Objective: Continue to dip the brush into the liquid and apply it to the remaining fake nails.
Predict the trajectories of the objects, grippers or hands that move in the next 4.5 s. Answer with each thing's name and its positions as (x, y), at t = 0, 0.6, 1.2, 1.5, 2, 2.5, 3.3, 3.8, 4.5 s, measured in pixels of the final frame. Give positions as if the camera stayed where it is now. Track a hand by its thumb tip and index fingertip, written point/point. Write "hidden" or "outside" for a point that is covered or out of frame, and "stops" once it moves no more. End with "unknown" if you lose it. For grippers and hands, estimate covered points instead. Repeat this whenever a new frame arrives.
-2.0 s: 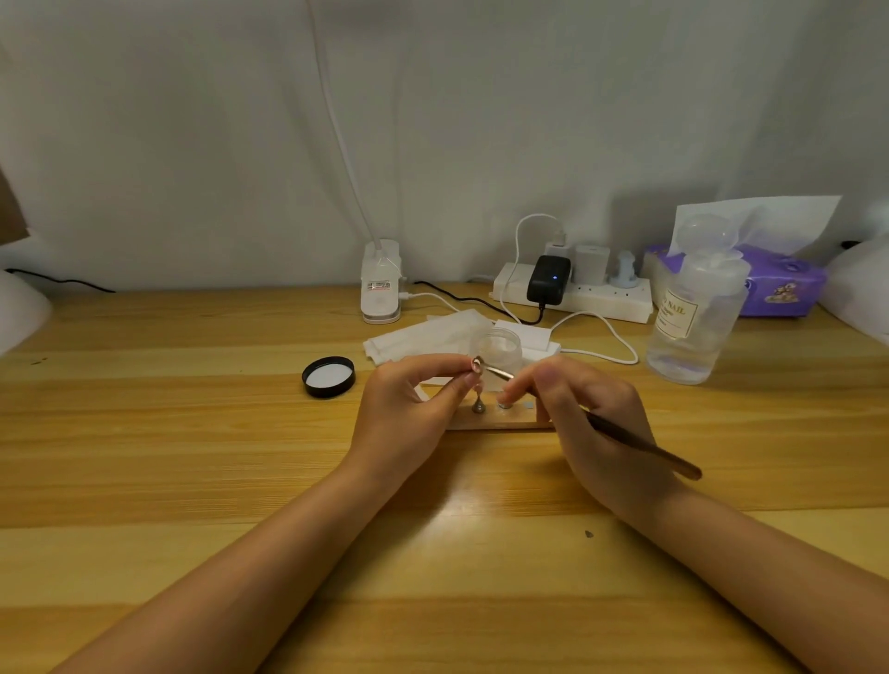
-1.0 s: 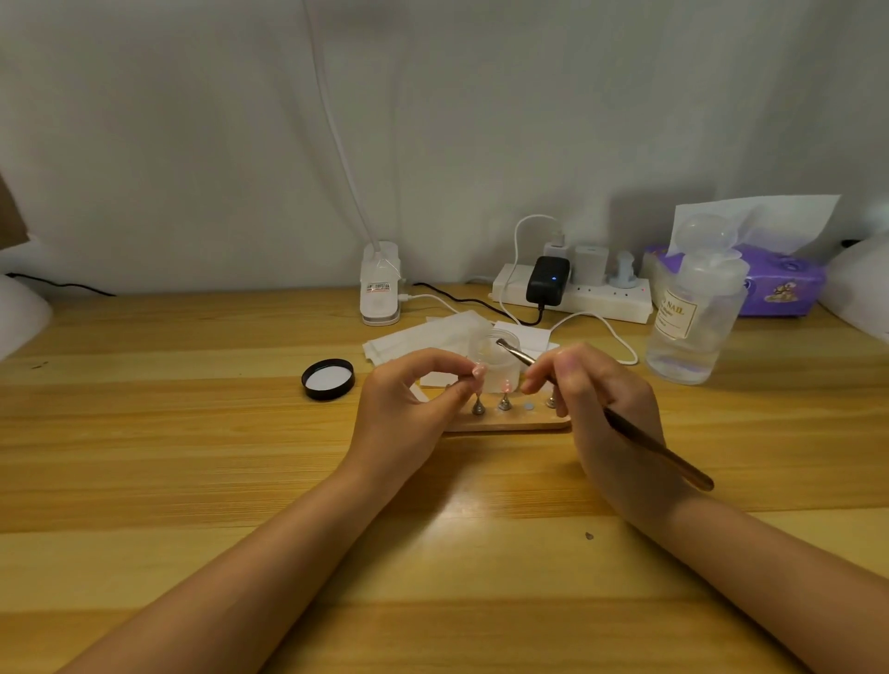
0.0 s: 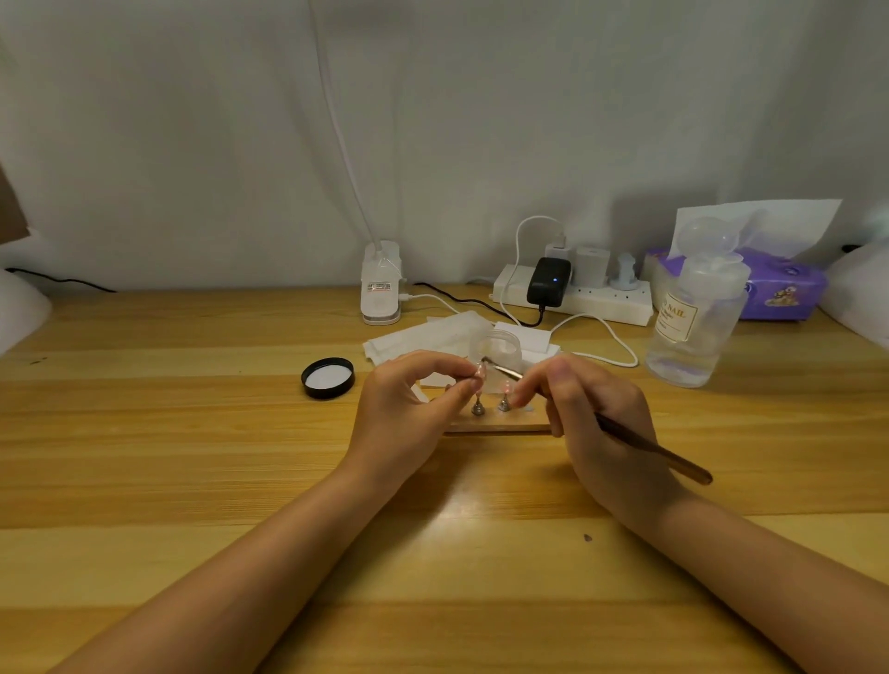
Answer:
wooden-handled nail brush: (597, 420) (613, 431) (605, 417) (605, 436) (612, 431) (608, 421) (602, 416) (598, 422) (626, 423)
right hand: (552, 362)/(514, 396) (561, 364)/(521, 414) (563, 358)/(521, 393) (549, 371)/(512, 418) (559, 363)/(523, 407) (562, 360)/(520, 398) (557, 358)/(519, 381) (547, 363)/(512, 389) (576, 354)/(537, 400)

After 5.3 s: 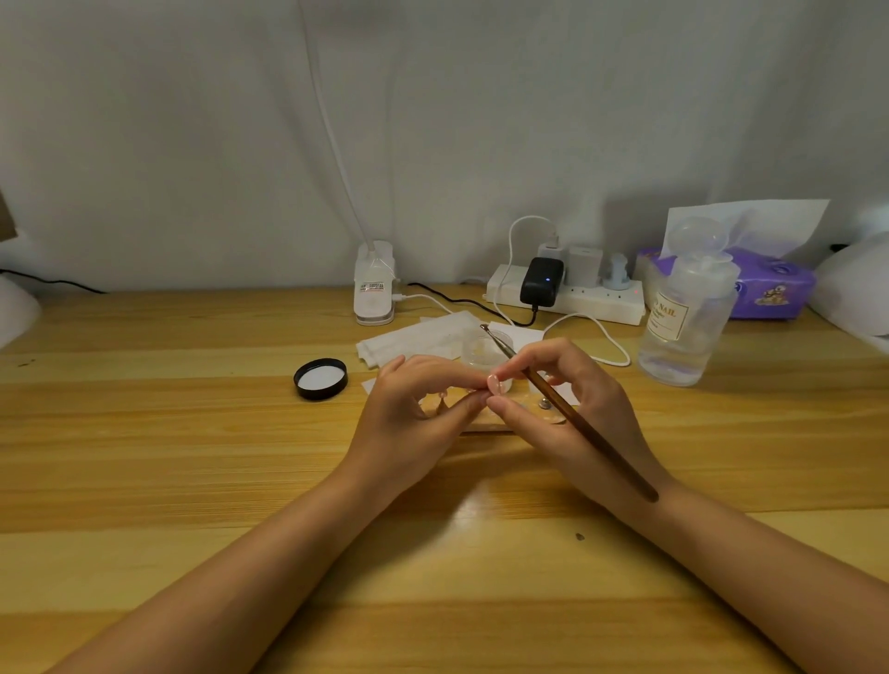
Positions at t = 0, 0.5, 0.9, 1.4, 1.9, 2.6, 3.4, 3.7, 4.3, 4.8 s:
wooden-handled nail brush: (569, 413) (601, 392) (590, 398) (583, 403) (617, 386) (615, 383) (570, 411) (591, 401) (607, 321) (526, 301)
pink fake nail on metal stand: (493, 385) (531, 361) (525, 389) (523, 394) stops
pink fake nail on metal stand: (545, 400) (545, 400) (545, 400) (545, 400) (545, 400) (560, 387) (497, 390) (484, 383) (470, 372) (463, 372)
left hand: (491, 395)/(499, 354) (503, 398)/(489, 351) (505, 420)/(474, 353) (501, 418)/(471, 353) (497, 420)/(471, 355) (501, 419)/(477, 364) (495, 405)/(486, 384) (492, 387)/(489, 376) (480, 385)/(486, 360) (468, 381)/(475, 350)
right hand: (481, 395)/(496, 366) (518, 365)/(538, 346) (513, 383)/(525, 366) (511, 389)/(521, 374) (542, 380)/(549, 348) (544, 378)/(549, 353) (485, 394)/(502, 361) (519, 356)/(516, 347) (543, 286)/(535, 317) (467, 298)/(501, 324)

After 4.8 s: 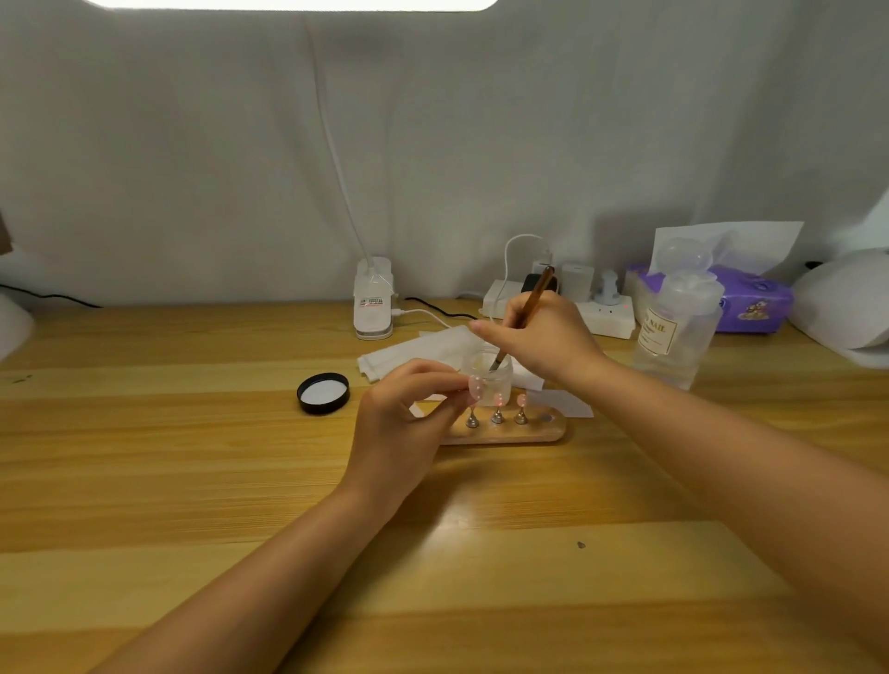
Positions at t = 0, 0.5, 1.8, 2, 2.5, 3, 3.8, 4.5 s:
wooden-handled nail brush: (524, 317) (576, 314) (587, 432) (593, 445) (605, 448) (605, 435) (591, 436) (606, 435)
right hand: (467, 314)/(500, 339) (536, 285)/(546, 319) (537, 369)/(511, 397) (536, 379)/(513, 414) (543, 380)/(511, 421) (565, 369)/(521, 404) (541, 372)/(508, 400) (549, 370)/(520, 416)

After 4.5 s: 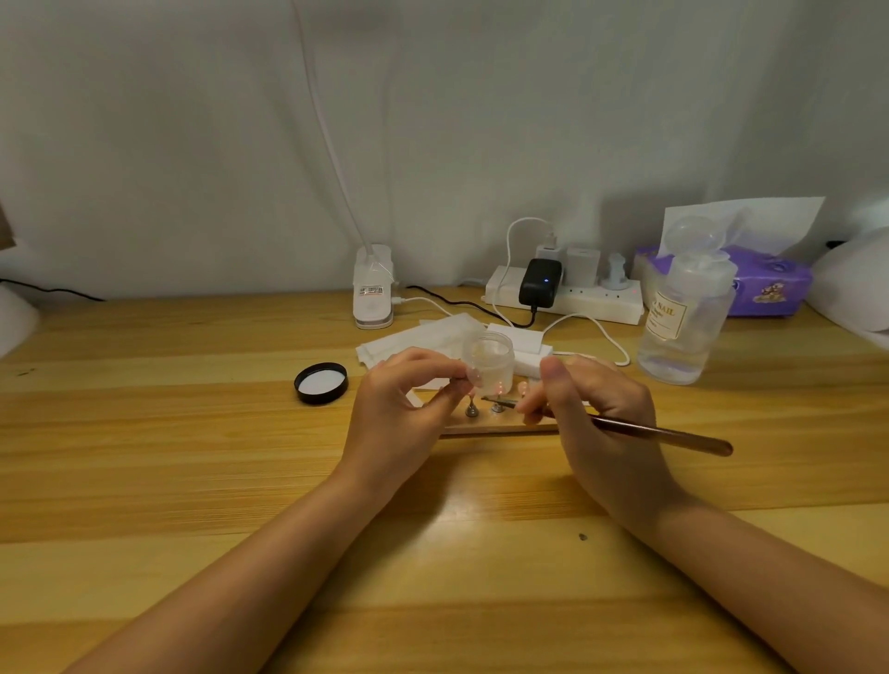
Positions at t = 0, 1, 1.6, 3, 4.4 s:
wooden-handled nail brush: (608, 424) (585, 430) (615, 446) (573, 428) (594, 428)
right hand: (547, 356)/(519, 405) (536, 364)/(500, 387) (549, 366)/(501, 410) (533, 364)/(494, 394) (555, 356)/(510, 399)

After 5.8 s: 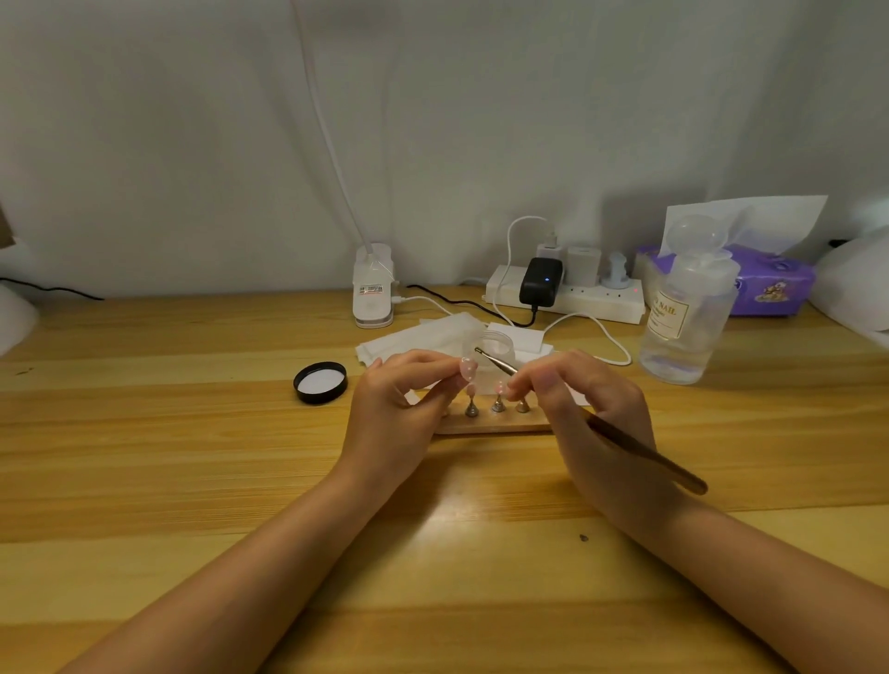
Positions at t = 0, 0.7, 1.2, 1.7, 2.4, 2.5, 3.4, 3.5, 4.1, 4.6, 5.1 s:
wooden-handled nail brush: (592, 420) (610, 430) (581, 426) (602, 432) (590, 432) (609, 427) (596, 422) (590, 426) (613, 424) (593, 419) (607, 419)
right hand: (538, 358)/(507, 386) (571, 352)/(521, 398) (541, 360)/(501, 392) (552, 358)/(513, 406) (546, 362)/(506, 403) (561, 355)/(526, 406) (551, 354)/(511, 391) (551, 359)/(504, 399) (569, 350)/(522, 393) (553, 359)/(504, 395) (566, 358)/(513, 407)

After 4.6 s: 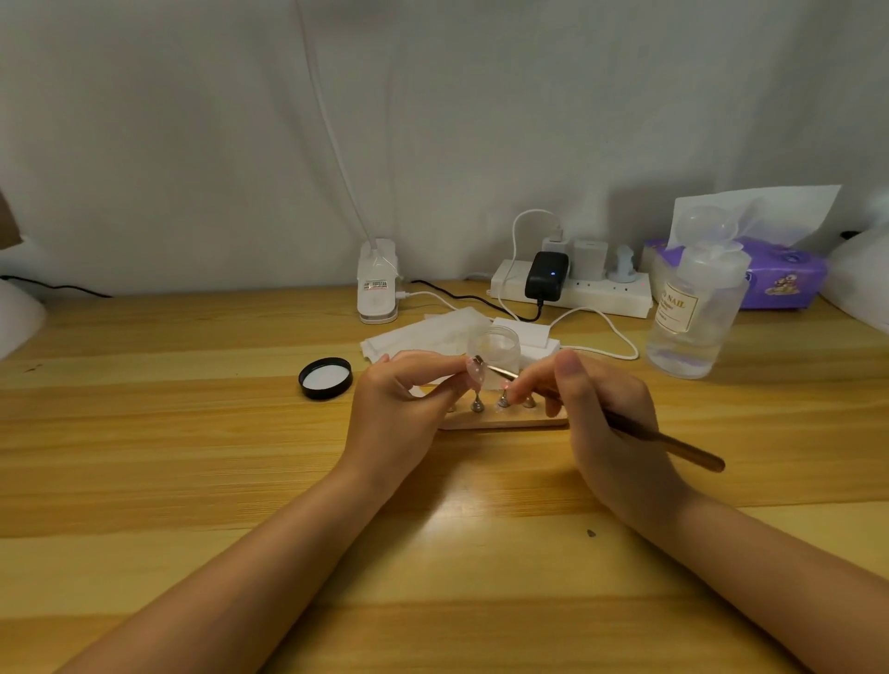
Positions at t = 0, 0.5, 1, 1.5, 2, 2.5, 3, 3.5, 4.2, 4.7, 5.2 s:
wooden-handled nail brush: (600, 413) (614, 414) (623, 416) (622, 415) (603, 421) (601, 423) (622, 421) (601, 424) (607, 417) (592, 401) (578, 407)
pink fake nail on metal stand: (475, 368) (475, 370) (475, 368) (477, 371) (477, 371) (479, 369) (478, 367) (480, 367) (477, 367) (480, 366) (499, 380)
left hand: (472, 376)/(490, 350) (474, 376)/(481, 343) (472, 375)/(481, 343) (473, 377)/(482, 342) (475, 375)/(488, 345) (483, 375)/(488, 344) (482, 375)/(487, 345) (484, 373)/(489, 351) (481, 374)/(488, 348) (493, 376)/(496, 356) (504, 391)/(503, 346)
right hand: (560, 353)/(510, 389) (573, 352)/(519, 401) (581, 352)/(526, 411) (579, 348)/(528, 390) (552, 354)/(516, 395) (559, 350)/(515, 399) (576, 349)/(534, 405) (563, 350)/(517, 395) (559, 351)/(518, 388) (506, 370)/(510, 358) (489, 391)/(499, 361)

